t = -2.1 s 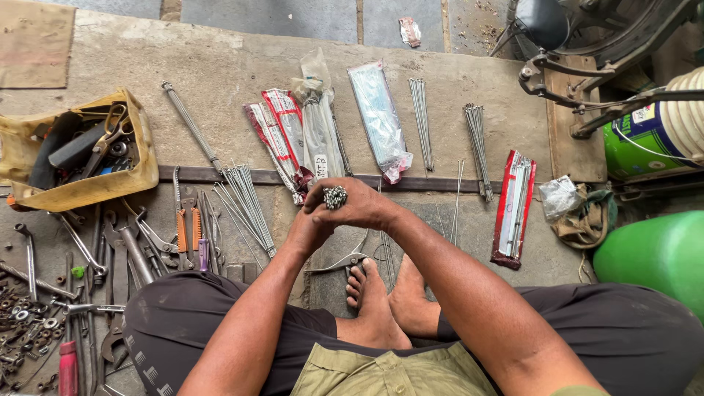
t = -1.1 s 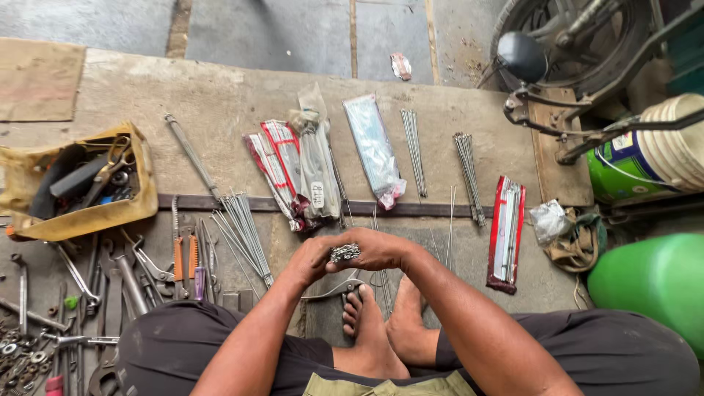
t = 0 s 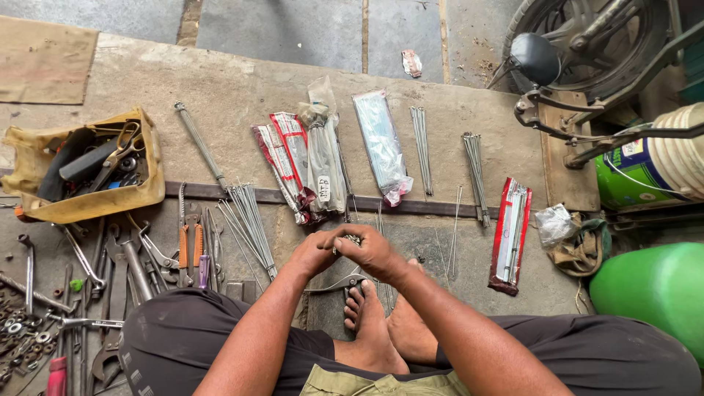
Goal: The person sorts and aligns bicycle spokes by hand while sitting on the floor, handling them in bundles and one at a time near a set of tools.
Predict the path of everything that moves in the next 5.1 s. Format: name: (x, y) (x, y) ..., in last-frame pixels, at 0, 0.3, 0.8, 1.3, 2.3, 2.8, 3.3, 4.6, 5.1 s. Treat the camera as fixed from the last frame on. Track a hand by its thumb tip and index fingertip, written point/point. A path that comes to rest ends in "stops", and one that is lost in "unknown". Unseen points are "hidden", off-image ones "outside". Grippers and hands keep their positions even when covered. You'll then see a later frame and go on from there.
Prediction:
thick bundle of steel spokes: (350, 241) (357, 237) (351, 228) (400, 301) (491, 259) (504, 227) (558, 244) (548, 249) (518, 242)
left hand: (339, 246)/(347, 234) (335, 252)/(342, 242) (327, 238)/(334, 221) (392, 310)/(391, 322) (449, 283)/(450, 291) (457, 271)/(453, 281) (430, 315)/(425, 316) (423, 309)/(422, 312) (421, 310)/(420, 313)
right hand: (335, 244)/(327, 247) (337, 244)/(331, 239) (332, 248)/(326, 228) (358, 223)/(344, 214) (444, 213)/(440, 217) (447, 236)/(442, 237) (524, 246)/(523, 246) (517, 258)/(524, 263) (491, 257)/(500, 259)

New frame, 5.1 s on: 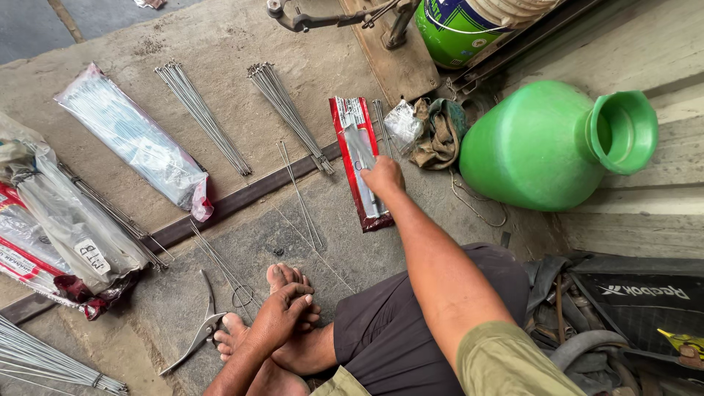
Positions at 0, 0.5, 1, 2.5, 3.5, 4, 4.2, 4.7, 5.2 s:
thick bundle of steel spokes: (364, 167) (397, 142) (364, 162) (340, 185) stops
small bunch of steel spokes: (218, 262) (218, 262) (218, 262) (218, 262) (183, 283) (151, 368) (136, 350) (148, 333) (156, 292)
loose steel spoke: (299, 196) (299, 196) (299, 196) (299, 196) (299, 196) (299, 196) (299, 196) (299, 189) (246, 188)
left hand: (310, 296)/(314, 294) (308, 294)/(312, 290) (307, 294)/(312, 292) (178, 346)/(174, 336) (193, 339)/(193, 329) (145, 326)/(168, 311) (151, 327)/(162, 313) (164, 326)/(168, 311) (175, 286)/(175, 271)
right hand: (363, 174)/(374, 168) (387, 153)/(405, 144) (366, 167)/(378, 147) (222, 261)/(238, 242) (195, 271)/(189, 264) outside/(152, 394) (186, 394)/(164, 386) (298, 183)/(310, 179) (251, 207)/(251, 198)

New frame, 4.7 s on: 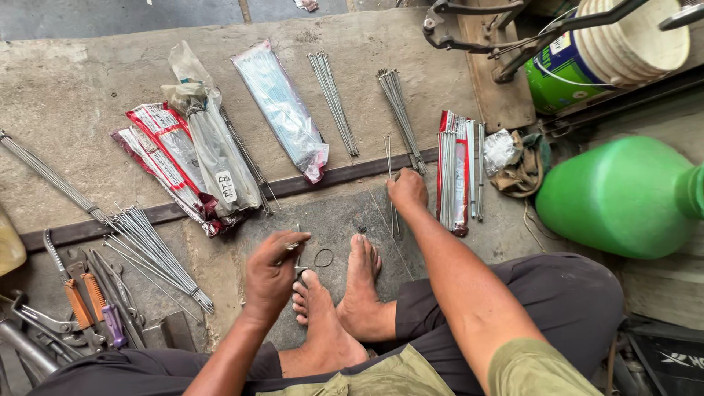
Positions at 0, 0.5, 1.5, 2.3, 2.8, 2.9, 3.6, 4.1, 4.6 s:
small bunch of steel spokes: (293, 245) (301, 217) (314, 224) (312, 219) (302, 210) (305, 210) (304, 207) (323, 244) (334, 265)
loose steel spoke: (391, 185) (369, 165) hidden hidden hidden hidden hidden hidden hidden
left hand: (295, 248)/(304, 235) (307, 221)/(312, 209) (306, 230)/(316, 209) (305, 228)/(313, 214) (303, 220)/(308, 211) (305, 217)/(309, 208) (302, 217)/(307, 205) (323, 228)/(330, 222) (333, 246)/(340, 241)
right hand: (388, 180)/(399, 180) (363, 183)/(363, 176) (319, 229)/(317, 224) (316, 227)/(315, 223) (326, 207)/(319, 194) (316, 207)/(307, 192) (310, 212)/(310, 202) (316, 207)/(313, 196) (326, 220)/(324, 210)

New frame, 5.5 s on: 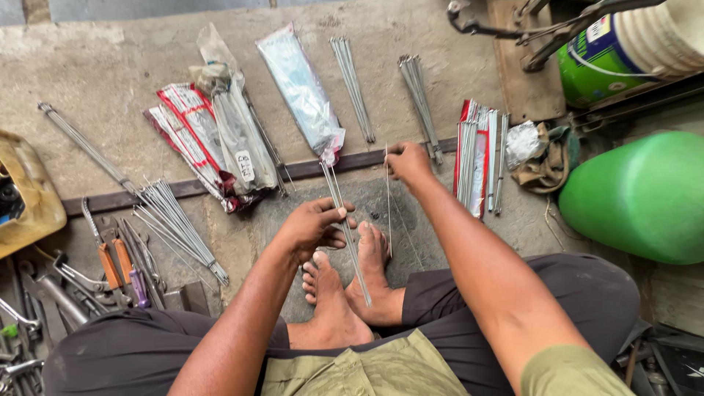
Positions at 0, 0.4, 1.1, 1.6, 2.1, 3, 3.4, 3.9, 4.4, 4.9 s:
small bunch of steel spokes: (345, 231) (341, 227) (355, 223) (349, 227) (351, 231) (348, 235) (347, 231) (315, 202) (291, 217) (290, 221)
loose steel spoke: (388, 200) (376, 186) stops
single steel spoke: hidden hidden (378, 220) (497, 156) (486, 163) (487, 169) (495, 164) (354, 223) (330, 245) (328, 249)
left hand: (343, 211)/(349, 209) (335, 207)/(342, 203) (354, 207)/(359, 203) (356, 212)/(362, 213) (366, 211)/(367, 219) (364, 213)/(365, 220) (362, 210)/(367, 216) (332, 186)/(336, 175) (306, 195)/(318, 184) (305, 196)/(313, 188)
right hand: (386, 158)/(384, 154) (361, 226)/(365, 233) (388, 241)/(387, 241) (486, 174)/(485, 172) (469, 184)/(471, 186) (470, 187)/(472, 189) (480, 177)/(481, 179) (366, 241)/(366, 242) (337, 267)/(330, 258) (335, 268)/(325, 261)

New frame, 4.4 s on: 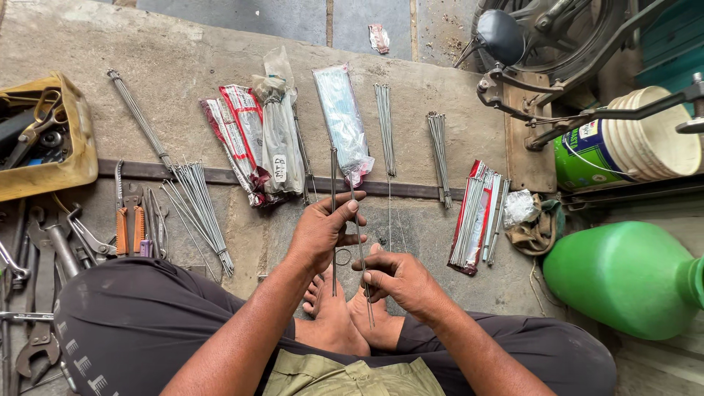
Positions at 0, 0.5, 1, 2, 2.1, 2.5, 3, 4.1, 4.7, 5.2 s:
small bunch of steel spokes: (333, 220) (330, 224) (313, 217) (313, 203) (314, 203) (315, 204) (317, 207) (317, 209) (314, 201) (311, 202)
single steel spoke: (362, 253) (359, 257) (340, 233) (341, 226) (342, 226) (343, 227) (345, 228) (342, 232) (341, 232) (338, 228)
left hand: (354, 203)/(363, 197) (351, 204)/(357, 200) (329, 182)/(332, 182) (327, 179)/(337, 175) (327, 180)/(336, 176) (328, 180)/(339, 177) (330, 182)/(340, 179) (332, 184)/(342, 181) (328, 180)/(334, 178) (325, 179)/(332, 181)
right hand: (365, 275)/(356, 267) (362, 275)/(351, 269) (359, 284)/(345, 282) (360, 280)/(353, 283) (360, 279)/(353, 282) (358, 278)/(354, 280) (359, 278)/(354, 280) (354, 283)/(346, 285) (354, 282)/(344, 281) (353, 277)/(342, 277)

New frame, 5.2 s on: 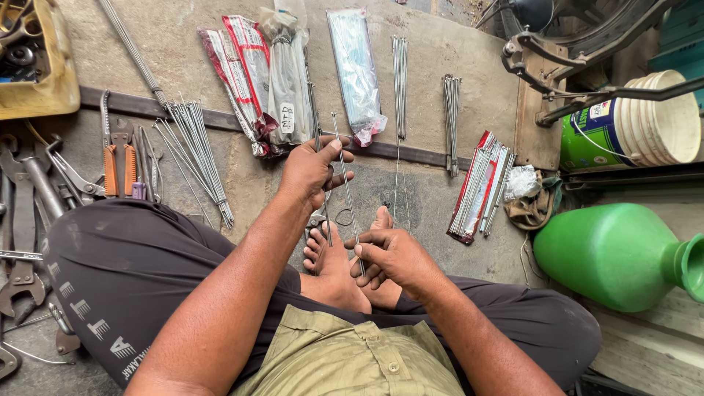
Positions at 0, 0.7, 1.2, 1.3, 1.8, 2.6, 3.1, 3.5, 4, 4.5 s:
small bunch of steel spokes: (320, 165) (321, 168) (329, 170) (330, 169) (328, 174) (325, 186) (340, 164) (343, 178) (341, 179) (340, 193)
single steel spoke: (348, 195) (349, 197) (356, 200) (356, 196) (355, 205) (352, 202) (385, 246) (492, 207) (488, 203) hidden
left hand: (338, 141)/(345, 144) (339, 144)/(347, 145) (353, 151)/(359, 154) (353, 151)/(360, 153) (347, 156)/(353, 157) (339, 150)/(346, 153) (361, 161)/(364, 160) (360, 171)/(364, 181) (354, 170)/(358, 179) (348, 174)/(357, 180)
right hand: (361, 247)/(348, 246) (358, 251)/(348, 251) (359, 247)/(352, 250) (360, 246)/(352, 250) (358, 232)/(353, 235) (355, 220)/(354, 229) (383, 224)/(381, 222) (478, 217)/(479, 220) (472, 217)/(475, 218) (391, 194)/(403, 195)

